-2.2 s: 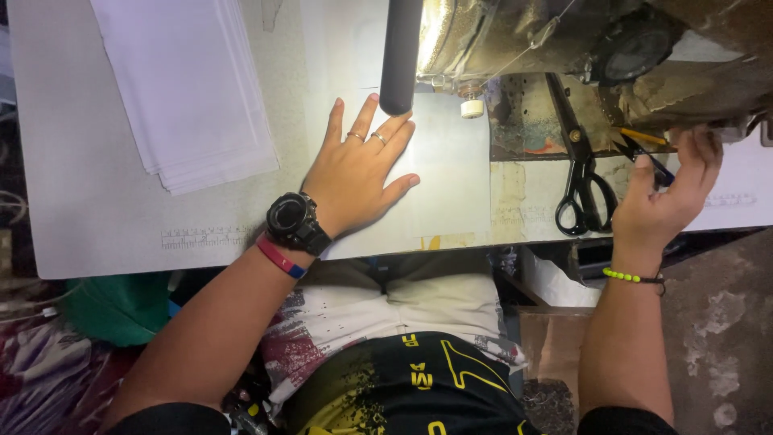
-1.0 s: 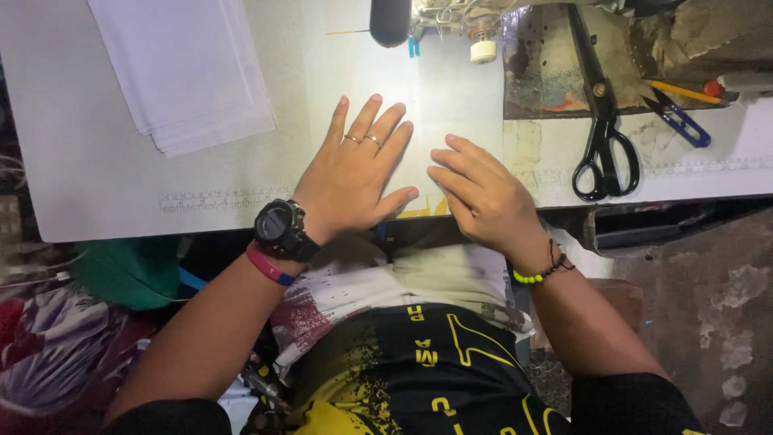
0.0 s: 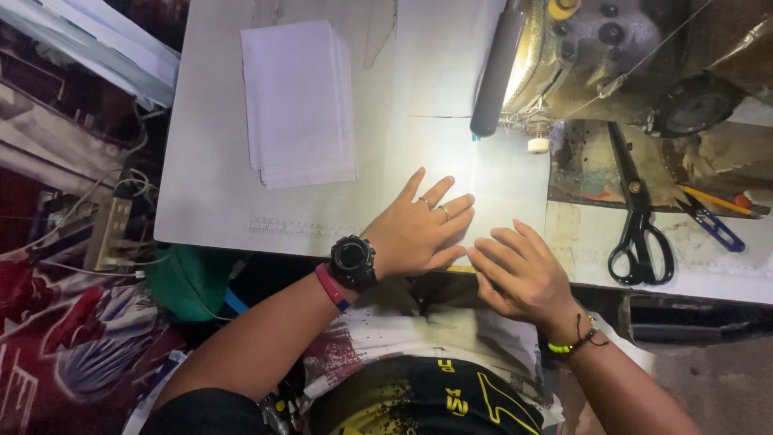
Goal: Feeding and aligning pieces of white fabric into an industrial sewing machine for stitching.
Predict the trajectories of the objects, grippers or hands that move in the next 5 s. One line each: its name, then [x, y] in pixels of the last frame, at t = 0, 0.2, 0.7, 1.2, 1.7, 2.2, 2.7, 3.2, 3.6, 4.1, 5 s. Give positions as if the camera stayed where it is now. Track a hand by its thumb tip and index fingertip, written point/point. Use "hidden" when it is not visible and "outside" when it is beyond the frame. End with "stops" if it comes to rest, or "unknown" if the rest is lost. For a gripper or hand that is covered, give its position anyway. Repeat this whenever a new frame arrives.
joined white fabric panel: [465, 191] [469, 190] [464, 191] [465, 191] [465, 169] [465, 143] [454, 115] [453, 109] [453, 101] [462, 94] [488, 68]
left hand: [464, 251]/[479, 209] [464, 251]/[479, 210] [464, 232]/[475, 197] [462, 231]/[481, 200] [462, 206]/[476, 180] [466, 175]/[466, 164] [463, 166]/[463, 165] [458, 171]/[460, 168] [461, 158]/[460, 157] [475, 107]/[479, 100] [411, 70]/[418, 72]
right hand: [477, 273]/[466, 252] [472, 277]/[466, 252] [468, 282]/[468, 255] [466, 279]/[466, 252] [466, 251]/[469, 228] [469, 214]/[475, 196] [475, 184]/[477, 166] [490, 178]/[480, 158] [481, 175]/[480, 156] [745, 206]/outside [742, 239]/outside

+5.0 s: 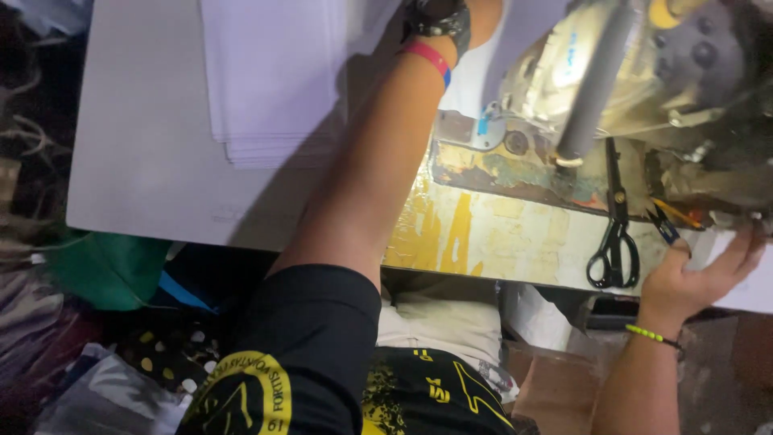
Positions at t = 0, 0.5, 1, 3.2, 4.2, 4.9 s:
joined white fabric panel: [489, 48] [443, 68] stops
wide white fabric piece: hidden [264, 79] [264, 67] [406, 194] stops
narrow white fabric piece: hidden hidden hidden outside outside [504, 308]
left hand: [418, 39]/[425, 43] [292, 123]/[276, 101] [294, 114]/[284, 113] outside outside [472, 288]/[504, 272]
right hand: [688, 248]/[750, 222] [701, 241]/[695, 258] [599, 247]/[618, 226] unknown

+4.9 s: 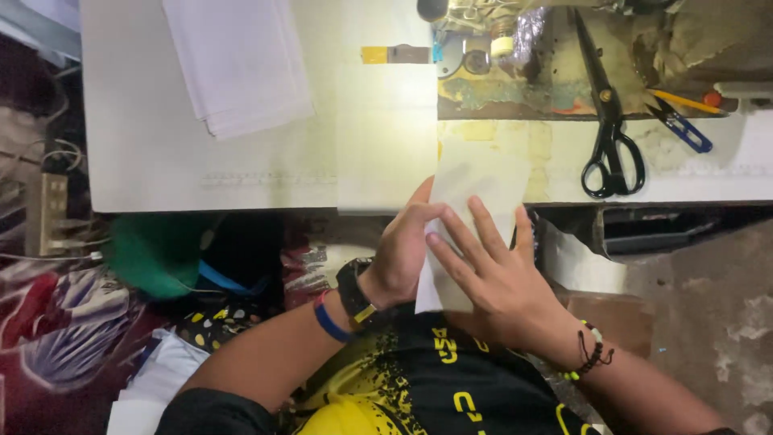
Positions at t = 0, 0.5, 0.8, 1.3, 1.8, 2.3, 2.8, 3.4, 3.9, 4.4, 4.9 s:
wide white fabric piece: [386, 139] [384, 142] [382, 143] [381, 143] [382, 144] [380, 143] [383, 143] [388, 140] [387, 133] [386, 124] [384, 122]
narrow white fabric piece: [473, 217] [480, 135] [469, 139] [474, 136] [473, 135] [472, 134] [477, 123] [480, 103] stops
left hand: [436, 202]/[470, 184] [427, 133]/[422, 78] [426, 134]/[420, 80] [439, 148]/[431, 101] [440, 150]/[425, 111] [440, 152]/[427, 118] [442, 147]/[430, 108] [445, 140]/[432, 99] [446, 133]/[433, 93] [442, 129]/[432, 89] [432, 182]/[423, 142]
right hand: [447, 311]/[432, 240] [491, 196]/[460, 175] [480, 202]/[448, 178] [467, 209]/[448, 177] [466, 209]/[448, 178] [458, 213]/[448, 175] [448, 187]/[453, 141] [587, 117]/[594, 82] [687, 116]/[722, 90] [524, 158]/[523, 126] [457, 180]/[444, 170]

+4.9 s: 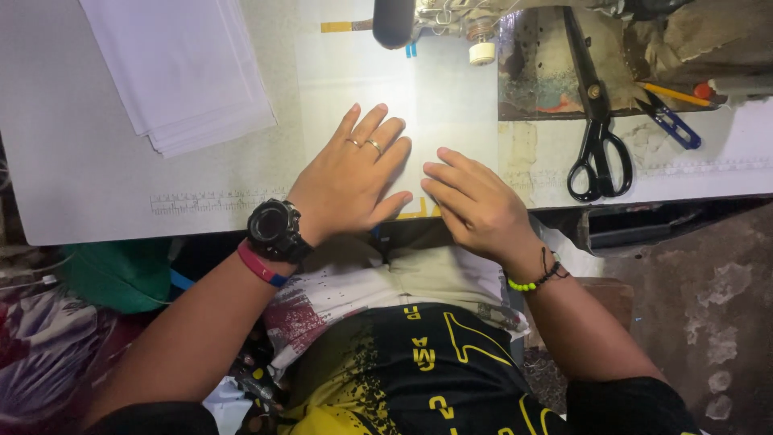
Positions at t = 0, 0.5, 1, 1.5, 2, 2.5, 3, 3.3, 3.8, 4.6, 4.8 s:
wide white fabric piece: [358, 123] [360, 121] [356, 91] [352, 54] [354, 42] [354, 41] [353, 24] [357, 9] outside outside outside
narrow white fabric piece: [457, 118] [458, 116] [455, 90] [451, 60] [447, 50] [450, 49] [453, 43] [448, 42] hidden hidden hidden
left hand: [412, 195]/[401, 151] [412, 192]/[411, 156] [411, 163]/[407, 126] [407, 118]/[398, 84] [401, 124]/[404, 111] [402, 135]/[408, 119] [374, 42]/[393, 27] [395, 5]/outside outside outside [326, 10]/[325, 24]
right hand: [440, 192]/[424, 183] [427, 210]/[421, 191] [420, 185]/[419, 162] [416, 144]/[416, 118] [434, 122]/[418, 96] [430, 128]/[410, 106] [425, 122]/[414, 94] [422, 101]/[413, 73] [701, 95]/[732, 69] [684, 132]/[757, 96] [635, 182]/[640, 165]

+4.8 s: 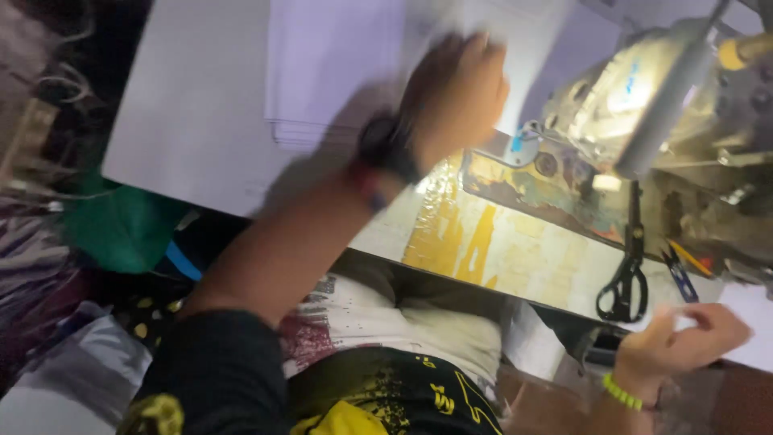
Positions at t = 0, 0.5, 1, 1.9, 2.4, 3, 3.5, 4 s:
wide white fabric piece: hidden [334, 68] [345, 47] [477, 226] [462, 214] stops
narrow white fabric piece: hidden hidden hidden hidden hidden [56, 409] [55, 401] [121, 382]
left hand: [500, 93]/[494, 102] outside [358, 109]/[348, 101] [497, 257]/[497, 184] [162, 308]/[150, 292] [108, 388]/[29, 428] [75, 434]/outside outside
right hand: [678, 315]/[683, 303] [502, 335]/[493, 324] [554, 260]/[550, 267] [558, 266]/[552, 273] [550, 266]/[543, 276] [561, 249]/[550, 228] [554, 247]/[552, 253] [520, 360]/[531, 314]

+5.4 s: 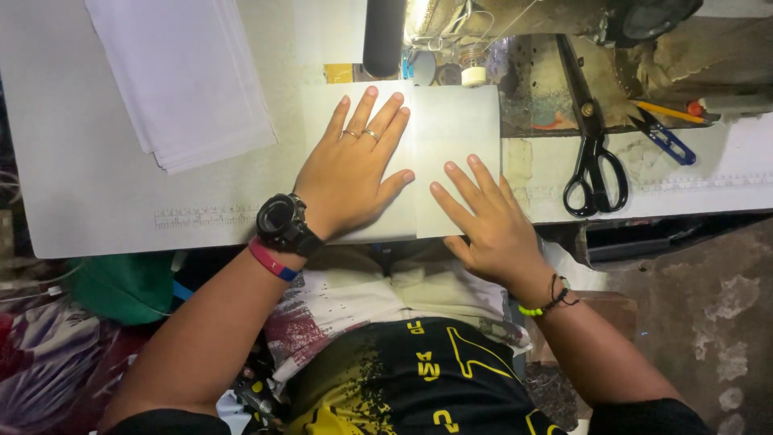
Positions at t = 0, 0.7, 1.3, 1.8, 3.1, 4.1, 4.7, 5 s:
wide white fabric piece: [360, 162] [359, 162] [358, 161] [358, 161] [362, 156] [354, 140] stops
narrow white fabric piece: [458, 161] [456, 162] [456, 160] [456, 158] [460, 146] [453, 135] stops
left hand: [415, 174]/[405, 113] [417, 169]/[408, 114] [421, 175]/[415, 119] [420, 179]/[415, 117] [420, 167]/[413, 100] [411, 196]/[408, 146] [408, 210]/[407, 169] [409, 210]/[408, 169]
right hand: [440, 237]/[431, 188] [442, 238]/[429, 190] [428, 240]/[434, 176] [424, 202]/[429, 149] [683, 128]/[740, 100] [431, 195]/[420, 182] [441, 205]/[420, 198] [429, 219]/[420, 205]

